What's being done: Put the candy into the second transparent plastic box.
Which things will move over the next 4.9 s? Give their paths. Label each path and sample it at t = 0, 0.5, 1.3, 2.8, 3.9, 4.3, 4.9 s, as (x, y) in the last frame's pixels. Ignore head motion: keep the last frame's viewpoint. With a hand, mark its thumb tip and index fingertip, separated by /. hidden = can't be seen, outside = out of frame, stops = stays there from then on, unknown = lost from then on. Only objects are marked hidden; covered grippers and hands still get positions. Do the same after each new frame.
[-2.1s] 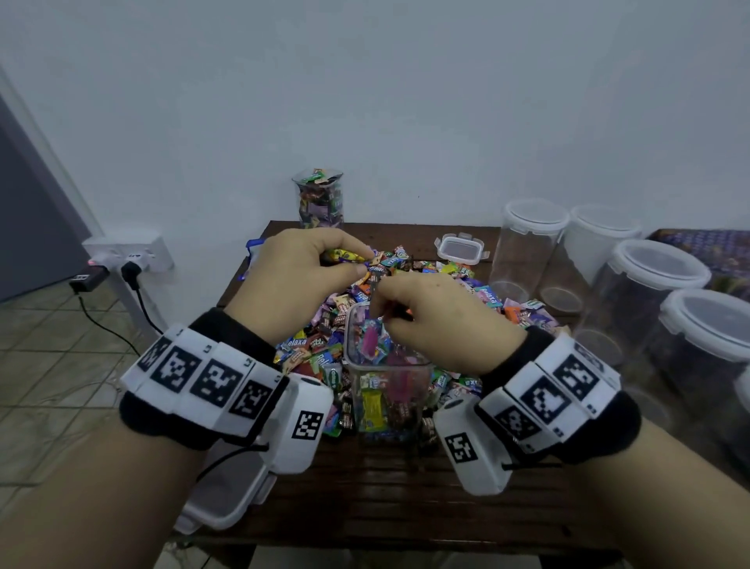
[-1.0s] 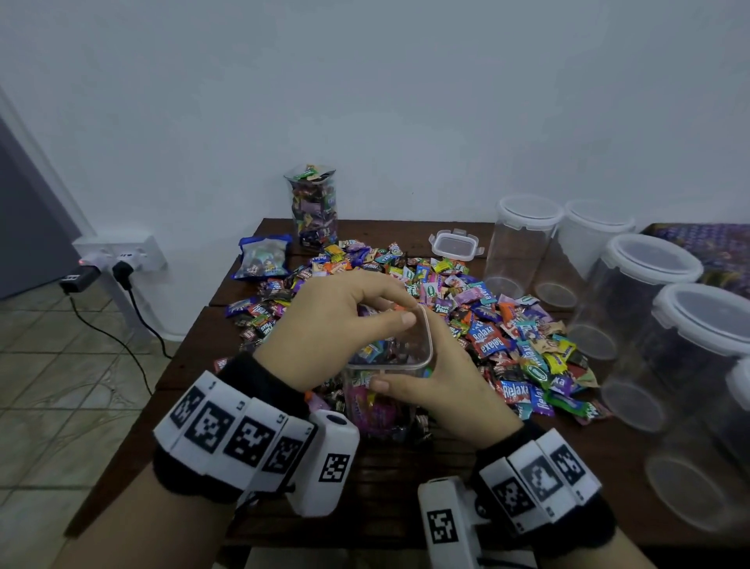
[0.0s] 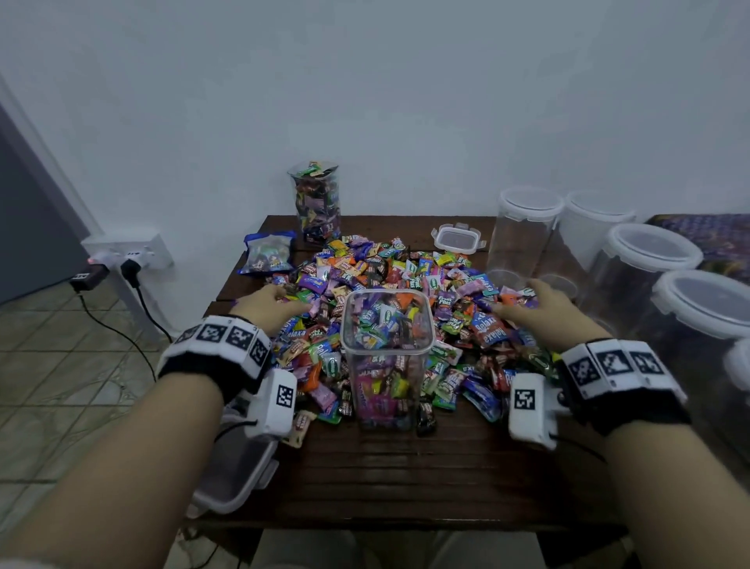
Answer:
handful of candies with a green wrapper: hidden hidden (308, 302) (356, 233) (401, 305) hidden hidden
handful of mixed wrapped candies: hidden hidden (471, 306) (389, 298) hidden hidden hidden
left hand: (313, 302)/(284, 292) (319, 313)/(288, 283) (302, 305)/(287, 310) (353, 239)/(340, 256) (397, 309)/(391, 318) (403, 285)/(409, 292) (343, 246)/(351, 244)
right hand: (489, 308)/(524, 280) (461, 330)/(482, 290) (465, 312)/(460, 310) (371, 302)/(348, 286) (383, 371)/(400, 285) (385, 367)/(407, 282) (432, 296)/(421, 267)

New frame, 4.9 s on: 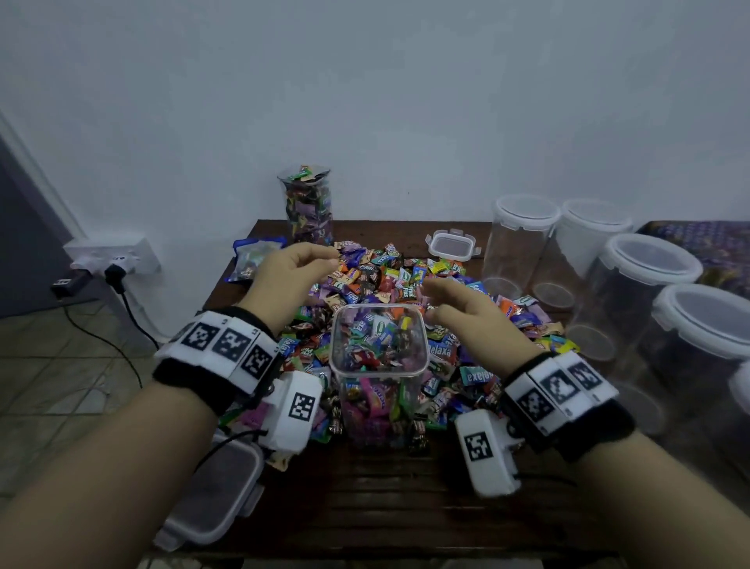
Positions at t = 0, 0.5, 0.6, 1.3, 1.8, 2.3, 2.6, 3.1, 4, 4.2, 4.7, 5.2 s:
handful of candies with a purple wrapper: hidden hidden hidden hidden (332, 290) (331, 247) (329, 230) (322, 242) (375, 304) (380, 306) hidden hidden
handful of mixed wrapped candies: hidden hidden hidden hidden (406, 294) (422, 261) (415, 269) (382, 322) hidden hidden hidden hidden
left hand: (333, 257)/(342, 254) (363, 335)/(349, 276) (362, 335)/(350, 275) (342, 312)/(332, 314) (340, 297)/(325, 300) (341, 253)/(333, 257) (352, 234)/(357, 229) (355, 249)/(362, 242) (399, 309)/(402, 306) (402, 310)/(409, 299) (382, 288)/(391, 280) (301, 365)/(301, 325)
right hand: (426, 309)/(415, 278) (382, 342)/(398, 280) (381, 345)/(393, 282) (394, 315)/(389, 307) (405, 303)/(400, 304) (414, 268)/(415, 271) (404, 277)/(402, 282) (364, 329)/(360, 328) (364, 396)/(384, 314) (368, 396)/(385, 312) (364, 401)/(386, 316) (438, 319)/(431, 310)

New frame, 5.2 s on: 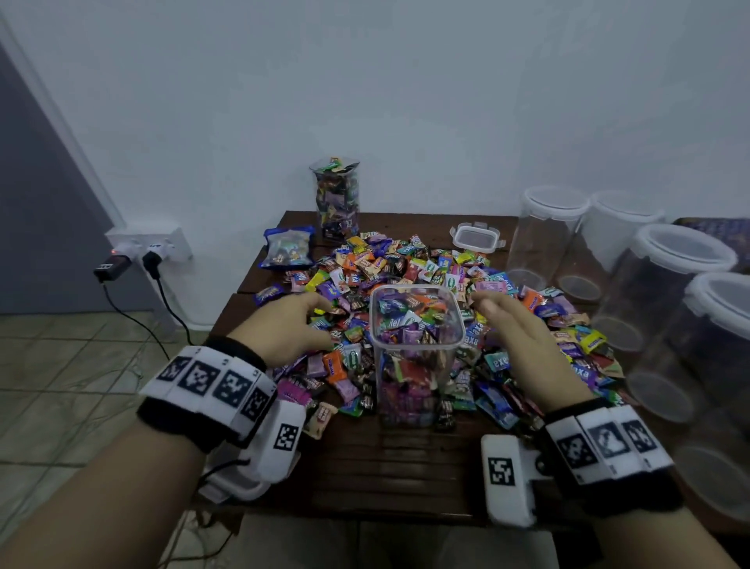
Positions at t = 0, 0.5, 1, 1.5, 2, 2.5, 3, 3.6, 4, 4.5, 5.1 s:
handful of mixed wrapped candies: hidden hidden hidden hidden (471, 306) (451, 261) (429, 289) hidden hidden hidden hidden
handful of mixed wrapped candies: hidden hidden hidden hidden (334, 300) (351, 241) (378, 249) (400, 283) hidden hidden hidden
left hand: (335, 342)/(334, 306) (313, 433)/(343, 330) (333, 385)/(347, 329) (317, 330)/(324, 333) (330, 297)/(338, 305) (364, 240)/(377, 241) (392, 243)/(403, 244) (415, 276)/(435, 277) (289, 251)/(289, 237) (290, 325)/(253, 298) (338, 341)/(306, 299)
right hand: (471, 298)/(461, 293) (460, 428)/(442, 329) (451, 378)/(431, 343) (455, 355)/(453, 346) (460, 320)/(459, 307) (430, 270)/(421, 247) (418, 294)/(407, 263) (413, 359)/(422, 290) (412, 355)/(427, 296) (543, 334)/(558, 306) (514, 348)/(534, 353)

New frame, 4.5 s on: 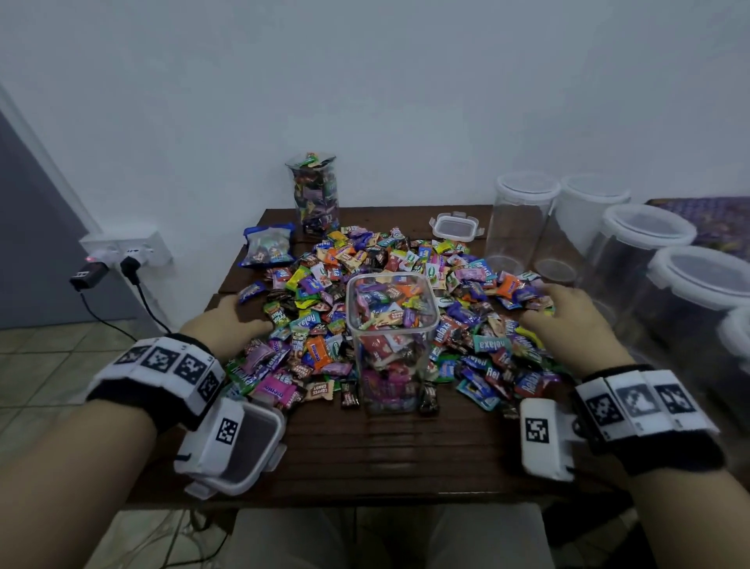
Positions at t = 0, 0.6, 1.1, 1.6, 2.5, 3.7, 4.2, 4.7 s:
handful of candies with a blue wrapper: hidden hidden hidden hidden (333, 262) (375, 235) (403, 282) hidden
handful of candies with yellow and black wrappers: hidden hidden hidden hidden (453, 235) (406, 299) stops
left hand: (272, 322)/(234, 296) (322, 334)/(288, 295) (324, 351)/(329, 315) (310, 318)/(313, 320) (339, 263)/(342, 264) (371, 230)/(375, 227) (402, 276)/(410, 274) (386, 260)/(400, 251)
right hand: (519, 316)/(533, 288) (493, 331)/(513, 335) (472, 340)/(470, 319) (492, 310)/(485, 318) (445, 241)/(435, 247) (385, 331)/(419, 234) (387, 347)/(397, 285) (390, 345)/(401, 283)

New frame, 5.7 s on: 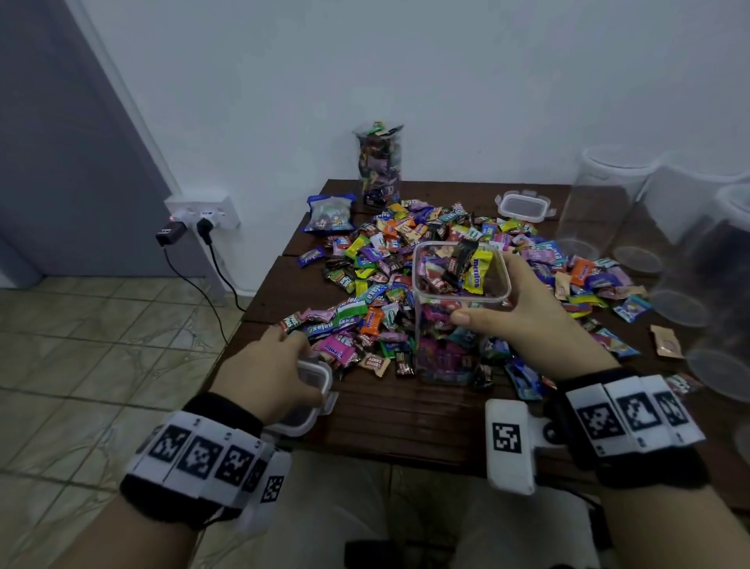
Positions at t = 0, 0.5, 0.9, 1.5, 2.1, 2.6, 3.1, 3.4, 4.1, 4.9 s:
large clear clip-lock lid: (302, 397) (269, 369) (272, 354) (317, 326) (297, 319) (297, 319) hidden hidden hidden hidden
left hand: (327, 396)/(311, 356) (274, 390)/(289, 331) (276, 371)/(275, 320) (310, 350)/(330, 301) (322, 297)/(316, 278) (327, 256)/(330, 255) (368, 240)/(348, 244) (391, 253)/(378, 245) (355, 360)/(353, 371) (389, 369)/(387, 379)
right hand: (453, 309)/(476, 253) (451, 308)/(473, 251) (453, 308)/(469, 246) (452, 309)/(468, 250) (453, 310)/(472, 248) (452, 316)/(468, 254) (451, 307)/(465, 245) (450, 306)/(464, 242) (452, 312)/(466, 248) (528, 378)/(531, 390)

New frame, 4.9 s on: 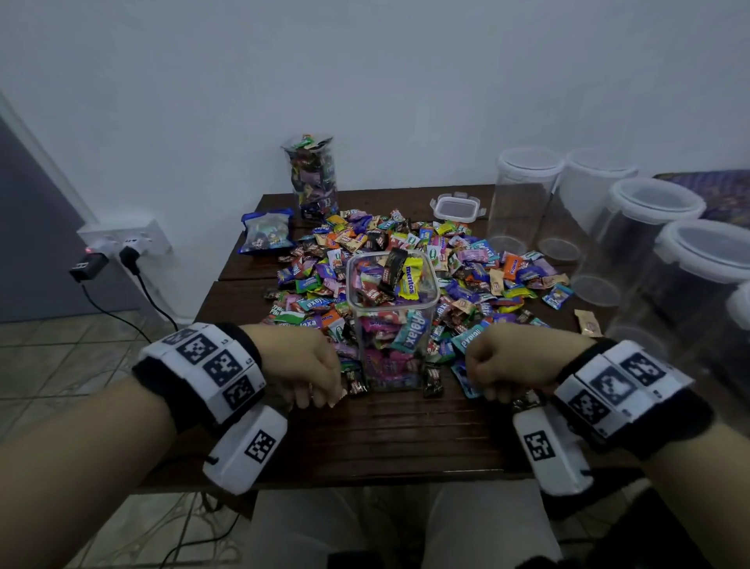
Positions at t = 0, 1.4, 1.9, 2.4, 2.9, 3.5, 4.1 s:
left hand: (338, 388)/(337, 399) (348, 353)/(356, 360) (344, 356)/(353, 360) (346, 364)/(348, 366) (346, 339)/(355, 336) (333, 330)/(330, 333) (339, 311)/(338, 297)
right hand: (472, 376)/(475, 388) (564, 356)/(581, 344) (495, 337)/(493, 320) (448, 391)/(422, 397) (472, 324)/(462, 339) (462, 305)/(474, 319) (426, 322)/(425, 282)

